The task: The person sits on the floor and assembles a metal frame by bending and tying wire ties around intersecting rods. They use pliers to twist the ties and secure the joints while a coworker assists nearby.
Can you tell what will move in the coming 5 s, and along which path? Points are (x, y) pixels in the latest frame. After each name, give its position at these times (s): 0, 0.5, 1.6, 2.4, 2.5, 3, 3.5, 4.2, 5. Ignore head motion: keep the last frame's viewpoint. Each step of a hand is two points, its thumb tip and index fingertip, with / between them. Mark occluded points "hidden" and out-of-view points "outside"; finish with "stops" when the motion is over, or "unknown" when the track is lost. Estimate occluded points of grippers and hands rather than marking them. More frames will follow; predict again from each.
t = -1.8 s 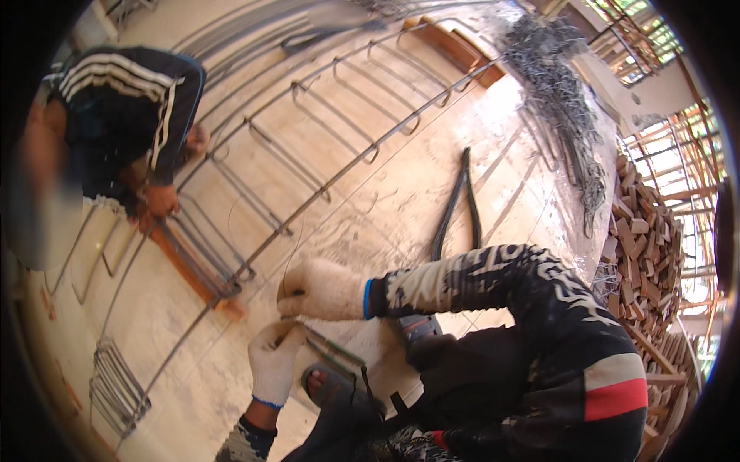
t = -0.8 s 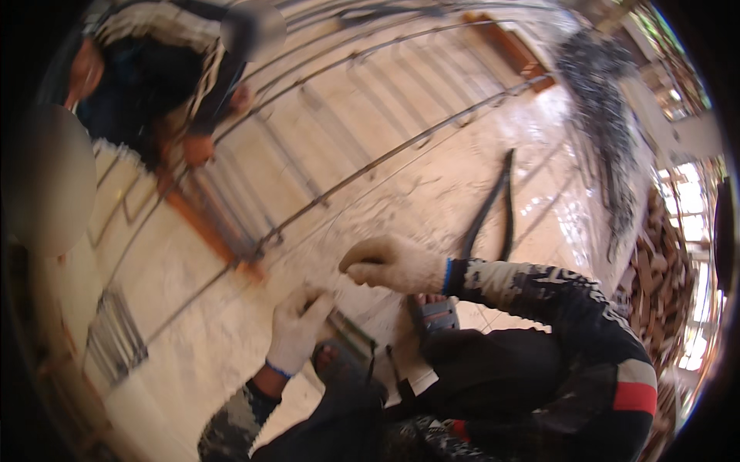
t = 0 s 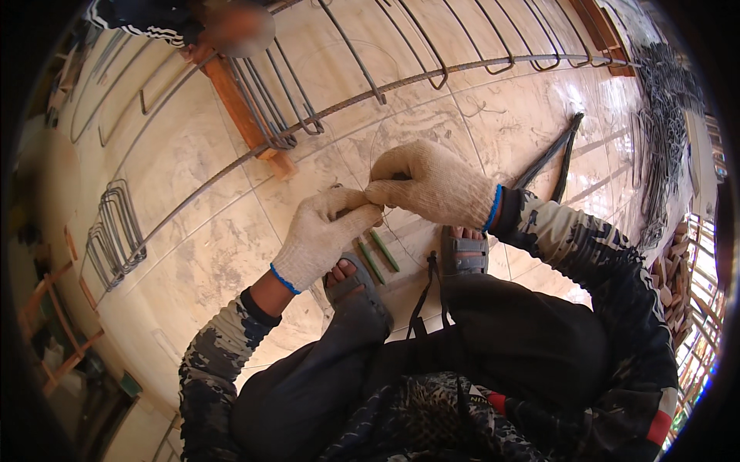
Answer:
thin tie wire: (370, 185) (366, 183) (410, 167) (413, 181) (402, 189) (311, 192) (347, 92) (366, 112) (398, 143)
left hand: (372, 207)/(376, 206) (372, 206)/(374, 207) (382, 257)/(380, 255) (398, 277)/(396, 277) (385, 262)/(385, 262) (259, 172)/(263, 174) (290, 103)/(296, 105) (364, 166)/(370, 169) (383, 161)/(416, 201)
right hand: (372, 193)/(380, 190) (369, 193)/(380, 190) (448, 76)/(439, 85) (446, 55)/(470, 93) (446, 36)/(434, 64) (403, 144)/(383, 148) (414, 30)/(389, 56) outside outside/(388, 35)

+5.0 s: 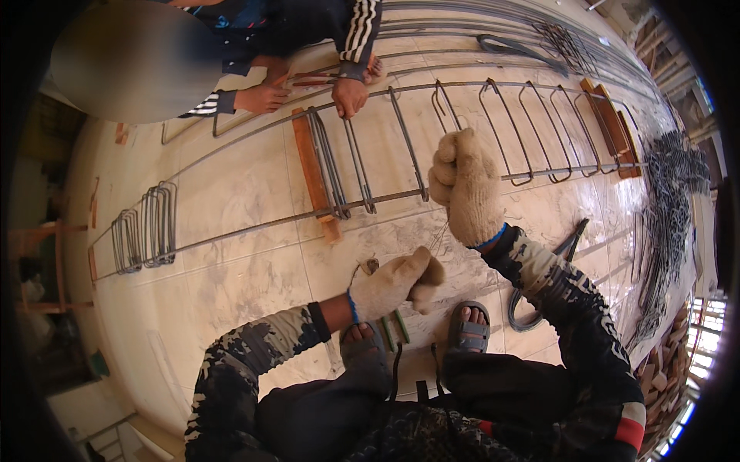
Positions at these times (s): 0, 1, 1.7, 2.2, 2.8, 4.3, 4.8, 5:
thin tie wire: (439, 237) (419, 269) (420, 281) (422, 270) (423, 266) hidden hidden hidden
reddish wooden support block: (314, 173) (314, 173) (314, 173) (314, 173) (314, 173) (285, 182) (282, 183) (264, 187)
left hand: (425, 247)/(441, 282) (416, 273)/(410, 281) (223, 197)/(201, 177) (278, 223)/(269, 211) (339, 240)/(311, 236) (310, 230)/(288, 231) (307, 224)/(290, 226) (284, 232)/(268, 232)
right hand: (466, 124)/(449, 158) (421, 284)/(423, 272) (438, 284)/(438, 285) (444, 274)/(442, 276) (441, 277)/(440, 276) (392, 205)/(404, 199) stops

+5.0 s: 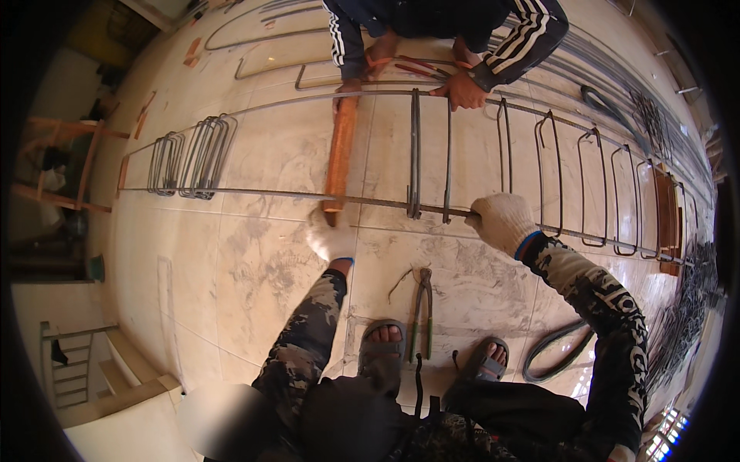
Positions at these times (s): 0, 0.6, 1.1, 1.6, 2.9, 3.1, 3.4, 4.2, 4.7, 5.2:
thin tie wire: hidden hidden hidden hidden hidden hidden hidden (453, 296) (468, 289) (462, 291)
reddish wooden support block: (340, 156) (276, 158) (261, 159) (263, 157) (266, 159) (263, 153) (267, 162) stops
long rebar frame: (476, 158) (475, 163) (473, 160) (476, 161) (481, 154) (474, 149) (494, 157) (492, 165) stops
left hand: (340, 208)/(323, 203) (273, 203)/(255, 202) (261, 199)/(249, 201) (268, 197)/(256, 202) (259, 202)/(235, 208) (276, 200)/(248, 202) (357, 223)/(339, 209) (445, 240)/(442, 274) (468, 251)/(482, 268) (459, 239)/(445, 269)
right hand: (469, 219)/(482, 220) (474, 224)/(486, 223) (477, 225)/(488, 225) (478, 226)/(488, 224) (457, 225)/(468, 224) (451, 221)/(462, 218) (473, 211)/(479, 214) (462, 310)/(458, 307) (472, 301)/(462, 299) (460, 303)/(457, 293)

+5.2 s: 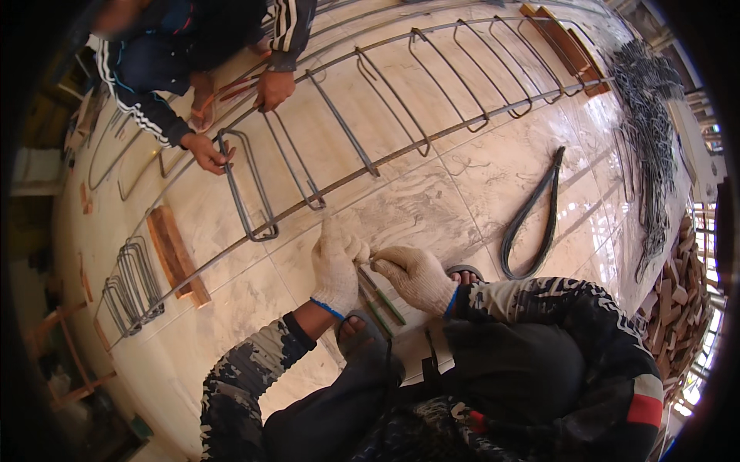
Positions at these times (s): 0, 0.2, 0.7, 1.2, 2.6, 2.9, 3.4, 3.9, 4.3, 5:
thin tie wire: (370, 256) (378, 256) (372, 257) (400, 220) (423, 150) (423, 153) (425, 155) (424, 157) stops
left hand: (332, 217)/(337, 250) (339, 216)/(350, 249) (337, 225)/(347, 254) (364, 196)/(378, 207) (417, 138)/(407, 138) (416, 139)/(411, 140) (410, 144)/(403, 138) (349, 112)/(358, 123) (340, 128)/(343, 137) (351, 121)/(357, 130)
right hand: (378, 267)/(372, 259) (382, 260)/(373, 265) (376, 263)/(373, 261) (411, 229)/(409, 227) (429, 157)/(423, 161) (429, 161)/(426, 164) stops

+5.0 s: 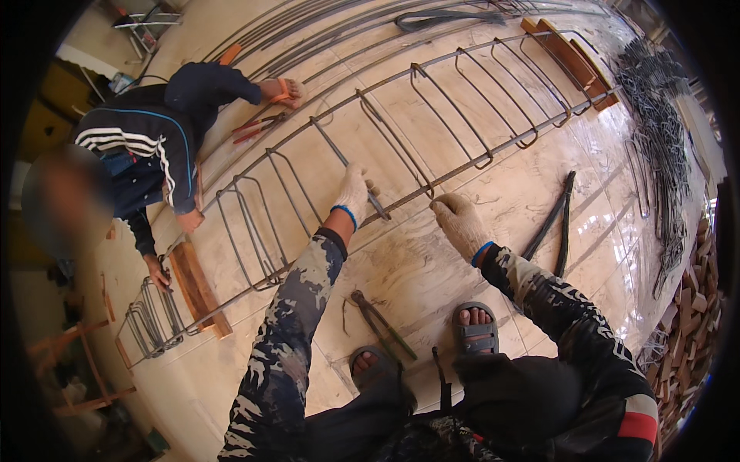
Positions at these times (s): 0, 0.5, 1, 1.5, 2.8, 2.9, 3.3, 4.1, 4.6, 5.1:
thin tie wire: (430, 201) (423, 215) (429, 286) (437, 291) hidden hidden hidden hidden hidden hidden
left hand: (358, 163)/(365, 170) (355, 167)/(359, 174) (348, 168)/(355, 176) (349, 179)/(318, 175) (308, 228)/(300, 230) (307, 227)/(299, 230) (307, 224)/(299, 228) (302, 202)/(316, 212) (290, 203)/(300, 219) (290, 204)/(299, 218)
right hand: (434, 204)/(432, 206) (431, 218)/(430, 221) (441, 291)/(443, 292) (449, 297)/(452, 293) (367, 136)/(344, 112) (371, 133)/(347, 107) (414, 108)/(380, 87) (448, 328)/(447, 321) (448, 324)/(446, 317) (446, 324)/(443, 316)

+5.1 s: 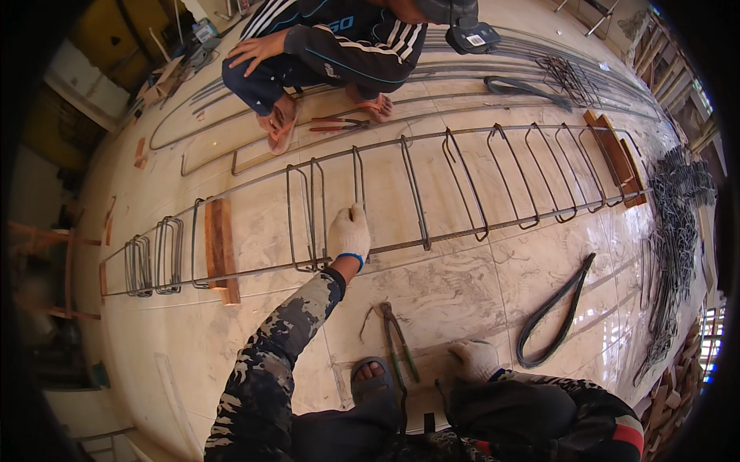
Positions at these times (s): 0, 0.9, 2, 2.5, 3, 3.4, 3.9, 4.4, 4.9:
rectangular steel stirrup: (301, 218) (301, 218) (290, 220) (262, 227) (269, 227) stops
left hand: (356, 203)/(355, 219) (312, 184)/(320, 194) (289, 207)/(292, 217) (254, 215)/(260, 223) (364, 265)/(365, 242) (382, 263)/(380, 240) stops

